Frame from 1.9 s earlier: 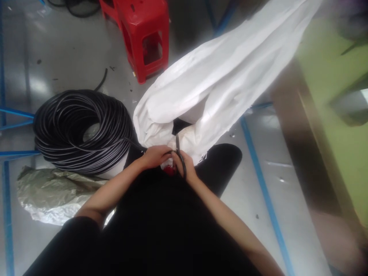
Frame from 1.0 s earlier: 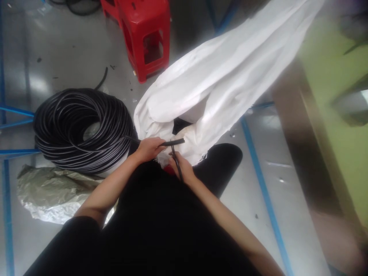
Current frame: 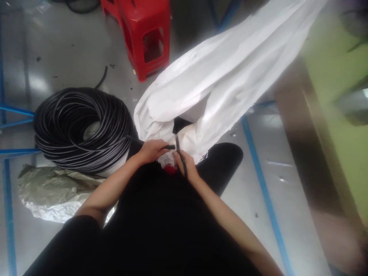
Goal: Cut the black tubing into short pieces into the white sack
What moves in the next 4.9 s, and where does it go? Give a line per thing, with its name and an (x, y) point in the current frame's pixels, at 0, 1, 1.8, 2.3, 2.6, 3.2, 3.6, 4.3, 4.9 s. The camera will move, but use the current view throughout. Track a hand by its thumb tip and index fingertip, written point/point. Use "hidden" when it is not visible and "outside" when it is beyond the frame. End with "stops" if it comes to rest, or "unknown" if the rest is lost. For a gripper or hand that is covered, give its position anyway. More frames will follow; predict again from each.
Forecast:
black tubing: (165, 147) (165, 145) (163, 143) (165, 147) (163, 139) (164, 144) stops
left hand: (168, 150)/(168, 148) (166, 147)/(164, 148) (165, 146)/(165, 146) (165, 150)/(164, 147) (164, 142)/(162, 143) (166, 147)/(164, 147) (166, 147)/(164, 147) (164, 145)/(164, 144) (167, 147)/(167, 147)
right hand: (173, 152)/(174, 159) (170, 157)/(169, 154) (173, 152)/(175, 160) (180, 147)/(179, 153) (172, 157)/(170, 156) (171, 156)/(172, 161) (173, 152)/(175, 160) (178, 152)/(175, 154) (171, 158)/(170, 158)

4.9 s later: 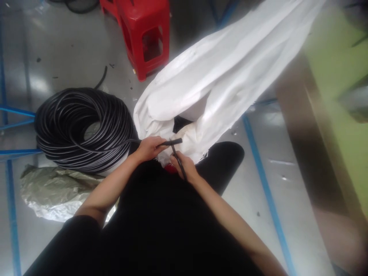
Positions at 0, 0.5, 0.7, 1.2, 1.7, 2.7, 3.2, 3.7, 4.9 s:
black-handled scissors: (176, 156) (177, 155) (177, 156) (181, 152) (187, 149) (177, 155) (181, 151) (186, 150) (181, 152)
right hand: (171, 157)/(170, 157) (171, 156)/(172, 161) (171, 157)/(172, 161) (175, 151)/(175, 157) (181, 144)/(180, 152) (172, 156)/(172, 159) (174, 149)/(175, 155) (180, 145)/(179, 152) (175, 151)/(176, 159)

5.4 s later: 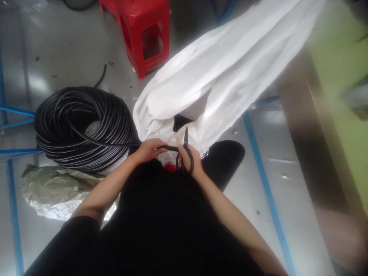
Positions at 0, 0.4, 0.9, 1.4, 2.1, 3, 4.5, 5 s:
black-handled scissors: (186, 150) (181, 153) (179, 155) (177, 155) (182, 150) (176, 155) (181, 152) (184, 149)
black tubing: (166, 146) (165, 136) (166, 142) (165, 142) (166, 148) (165, 142) (160, 141) (164, 147)
left hand: (167, 149)/(168, 146) (165, 139)/(167, 138) (170, 144)/(170, 145) (171, 144)/(171, 146) (173, 153)/(176, 140) (169, 144)/(170, 146) (165, 144)/(166, 144) (169, 151)/(171, 142)
right hand: (179, 144)/(180, 153) (175, 154)/(173, 152) (172, 155)/(172, 150) (171, 155)/(171, 156) (174, 147)/(176, 153) (170, 156)/(170, 153) (175, 152)/(176, 158) (175, 147)/(176, 150)

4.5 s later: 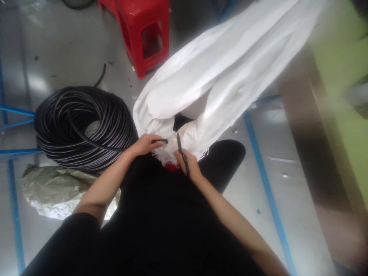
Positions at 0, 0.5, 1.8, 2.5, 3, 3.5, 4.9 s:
black tubing: (159, 140) (163, 146) (164, 142) (161, 142) (163, 139) (165, 149) (164, 140)
left hand: (165, 144)/(165, 143) (168, 150)/(171, 141) (168, 144)/(168, 146) (166, 145)/(167, 145) (169, 144)/(171, 133) (170, 154)/(175, 140) (167, 142)/(165, 147)
right hand: (175, 151)/(176, 158) (175, 147)/(176, 149) (170, 156)/(170, 153) (170, 158)/(171, 162) (177, 146)/(178, 152) (171, 149)/(174, 150) (171, 154)/(172, 158)

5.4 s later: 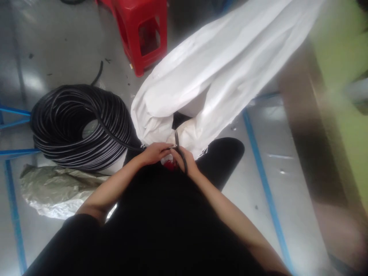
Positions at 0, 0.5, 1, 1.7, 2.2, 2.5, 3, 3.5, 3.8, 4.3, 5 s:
black tubing: (164, 149) (162, 137) (164, 141) (165, 147) (163, 140) (161, 136) (163, 141) (158, 138) (164, 149) (160, 136) (163, 141)
left hand: (171, 151)/(176, 147) (162, 140)/(162, 141) (168, 143)/(168, 145) (170, 149)/(174, 140) (163, 142)/(164, 143) (162, 138)/(162, 139) (167, 143)/(166, 145) (161, 140)/(161, 141) (169, 152)/(174, 139) (160, 138)/(159, 139) (166, 142)/(165, 145)
right hand: (171, 150)/(172, 154) (176, 149)/(176, 151) (169, 154)/(169, 152) (171, 149)/(172, 153) (178, 145)/(177, 149) (171, 156)/(170, 153) (170, 155)/(170, 157) (173, 152)/(176, 160) (171, 148)/(173, 153) (174, 151)/(173, 152) (170, 155)/(170, 157)

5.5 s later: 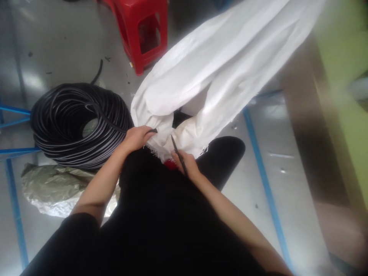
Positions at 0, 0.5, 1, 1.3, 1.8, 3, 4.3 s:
black tubing: (151, 131) (163, 146) (162, 135) (164, 139) (158, 136) (162, 139) (162, 143)
left hand: (155, 133)/(154, 134) (164, 149)/(166, 143) (163, 137)/(161, 140) (166, 141)/(164, 144) (160, 138)/(160, 139) (164, 140)/(162, 143) (167, 144)/(166, 146)
right hand: (173, 153)/(174, 160) (174, 145)/(175, 153) (169, 155)/(169, 152) (170, 152)/(170, 154) (172, 151)/(175, 160) (167, 152)/(167, 150) (168, 151)/(168, 156)

